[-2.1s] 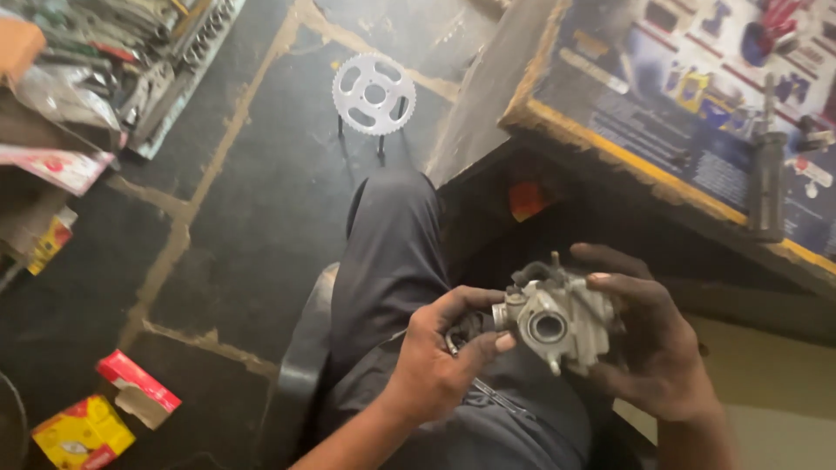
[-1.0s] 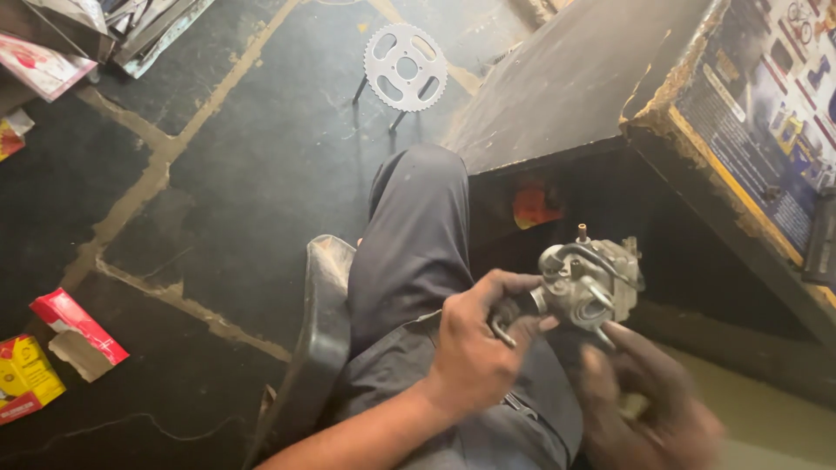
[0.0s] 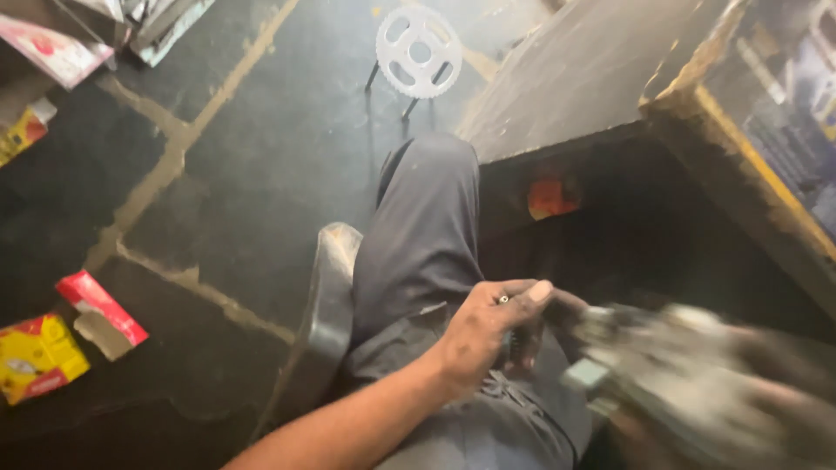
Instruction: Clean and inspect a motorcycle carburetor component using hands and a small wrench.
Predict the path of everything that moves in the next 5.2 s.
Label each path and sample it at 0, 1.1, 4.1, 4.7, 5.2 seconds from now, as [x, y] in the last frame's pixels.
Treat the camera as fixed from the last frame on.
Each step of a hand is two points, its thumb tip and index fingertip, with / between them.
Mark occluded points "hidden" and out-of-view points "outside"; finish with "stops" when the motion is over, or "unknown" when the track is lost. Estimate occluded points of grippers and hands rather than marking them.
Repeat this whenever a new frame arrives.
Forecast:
silver carburetor: [673, 379] [565, 346] hidden [429, 336] [424, 323]
left hand: [542, 278]/[576, 301] [585, 412]/[553, 281] unknown
right hand: [577, 413]/[655, 308] outside outside outside [688, 325]/[708, 299]

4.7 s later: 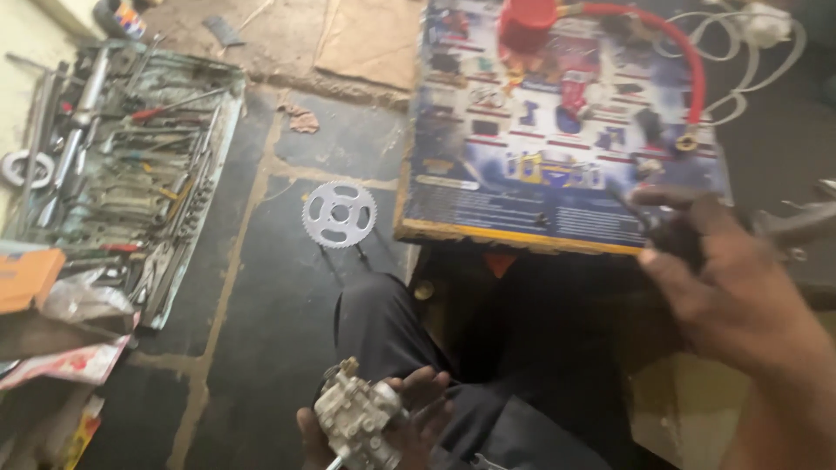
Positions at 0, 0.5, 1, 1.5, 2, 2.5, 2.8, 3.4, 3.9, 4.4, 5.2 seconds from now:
silver carburetor: [358, 418] [346, 410] [339, 407] [325, 418] [369, 410] [408, 388] [431, 382] [482, 353] [470, 364] [479, 390] [495, 390]
black-handled screwdriver: [660, 225] [651, 215] [643, 205] [635, 195] [635, 195] hidden hidden hidden hidden hidden hidden
small cap with bent metal tube: hidden hidden [409, 384] [416, 374] [693, 105] hidden hidden hidden hidden hidden hidden
dark flange spacer with green gasket: hidden [368, 469] [357, 466] hidden hidden hidden hidden [392, 397] [368, 389] [394, 388] [368, 396]
left hand: [303, 411]/[389, 381] [285, 405]/[377, 367] [281, 399]/[367, 370] [329, 403]/[374, 392] [309, 402]/[371, 364] [358, 378]/[418, 361] [389, 377]/[444, 391] [376, 392]/[384, 348] [388, 390]/[363, 350] [412, 399]/[403, 380] [349, 381]/[394, 378]
right hand: [645, 248]/[647, 196] [538, 317]/[532, 293] [425, 399]/[415, 373] [437, 396]/[435, 373] [681, 106]/[696, 89] [451, 434]/[419, 343] [452, 442]/[421, 352] [498, 382]/[489, 320] [489, 393]/[478, 332] [490, 376]/[474, 350] [496, 363]/[485, 353]

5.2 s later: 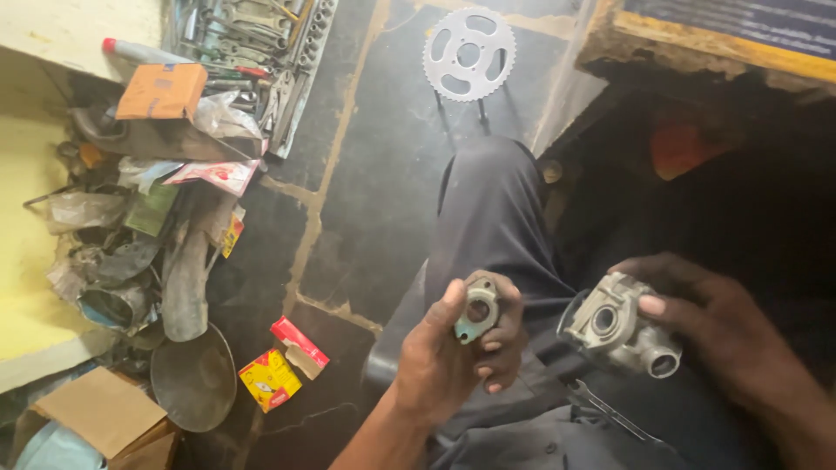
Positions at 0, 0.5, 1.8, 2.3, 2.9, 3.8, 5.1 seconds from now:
silver carburetor: [624, 326] [626, 358] [625, 357] [626, 361] [631, 351] [634, 363] [573, 378]
dark flange spacer with green gasket: [477, 311] [524, 324] [550, 344] [558, 351] [567, 346] [577, 361] [589, 404]
left hand: [458, 287]/[512, 297] [524, 332]/[549, 313] [566, 377]/[558, 334] [571, 392]/[567, 344] [578, 379]/[563, 325] [586, 391]/[582, 346] [592, 418]/[575, 296]
right hand: [641, 298]/[624, 278] [636, 313]/[596, 310] [624, 328]/[599, 307] [617, 327]/[598, 309] [634, 321]/[615, 302] [624, 344]/[616, 308] [599, 448]/[552, 334]

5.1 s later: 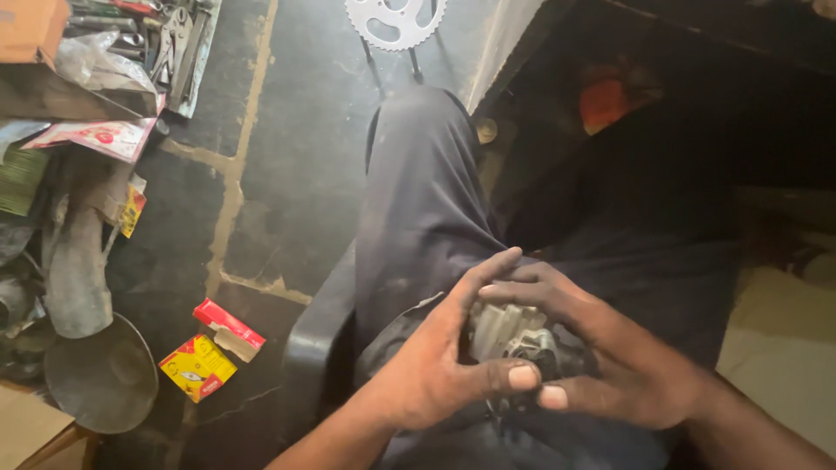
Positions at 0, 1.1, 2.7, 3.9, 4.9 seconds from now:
silver carburetor: [512, 339] [523, 329] [465, 303] [472, 423] [468, 413]
dark flange spacer with green gasket: [529, 363] [542, 352] hidden hidden [491, 420]
metal intake manifold pipe: hidden hidden outside outside [548, 378]
left hand: [531, 377]/[511, 256] [531, 373]/[523, 277] [449, 278]/[457, 268] [474, 444]/[496, 387] [490, 437]/[505, 401]
right hand: [540, 406]/[491, 296] [546, 388]/[499, 281] [581, 372]/[546, 299] outside [561, 432]/[567, 372]

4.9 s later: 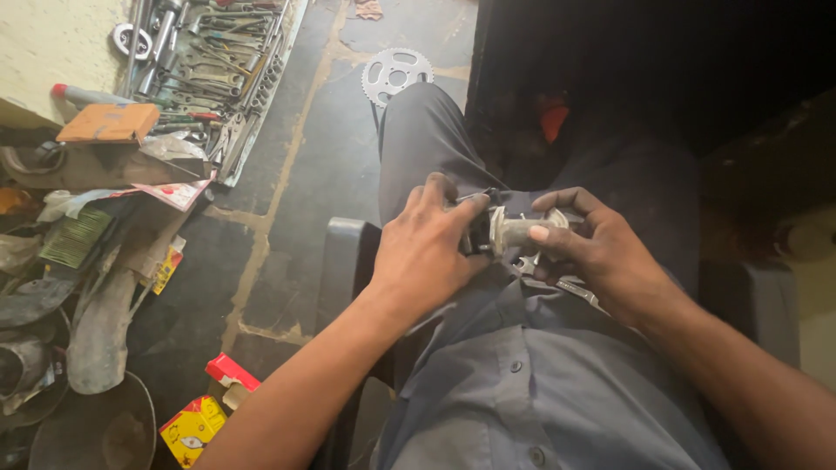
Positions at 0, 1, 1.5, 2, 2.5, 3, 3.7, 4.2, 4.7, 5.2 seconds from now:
dark flange spacer with green gasket: [485, 231] [487, 235] [487, 237] [483, 236] [480, 235] [493, 231] [482, 222] [475, 217] [473, 216] [465, 218]
metal intake manifold pipe: [525, 232] [528, 235] [528, 237] [523, 236] [517, 240] [531, 234] [519, 227] [511, 227] [510, 234] [500, 230]
left hand: [488, 261]/[489, 197] [490, 261]/[494, 198] [493, 263]/[502, 195] [493, 265]/[501, 198] [486, 271]/[494, 183] [460, 216]/[465, 184] [477, 215]/[458, 187] [489, 232]/[456, 178] [480, 231]/[460, 190] [475, 237]/[467, 197]
right hand: [535, 230]/[534, 212] [534, 231]/[521, 228] [534, 235]/[519, 227] [530, 233]/[515, 227] [524, 236]/[510, 226] [535, 230]/[520, 226] [529, 224]/[526, 202] [524, 221]/[509, 214] [522, 272]/[502, 214] [509, 265]/[497, 213]

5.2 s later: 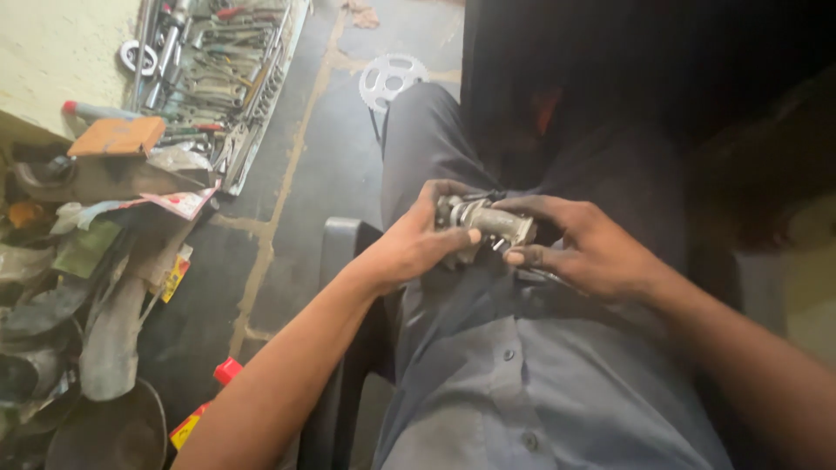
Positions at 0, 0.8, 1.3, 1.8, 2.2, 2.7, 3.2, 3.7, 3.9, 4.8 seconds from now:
silver carburetor: [453, 225] [441, 225] [446, 243] [473, 276] [471, 284] stops
metal intake manifold pipe: [500, 225] [440, 182] [433, 181] [475, 232] [488, 241] [494, 244] [501, 249] [494, 240] stops
left hand: [475, 232]/[467, 194] [418, 175]/[447, 173] [407, 170]/[460, 183] [446, 188]/[487, 213] [465, 197]/[486, 223] [468, 206]/[483, 227] [471, 211]/[484, 221] [464, 207]/[484, 232] stops
right hand: [508, 258]/[495, 208] outside [708, 4]/outside [516, 236]/[507, 211] [514, 244]/[500, 223] [520, 247]/[498, 230] [525, 246]/[503, 227] [519, 242]/[504, 229] [515, 238]/[506, 230] [516, 249]/[504, 232]

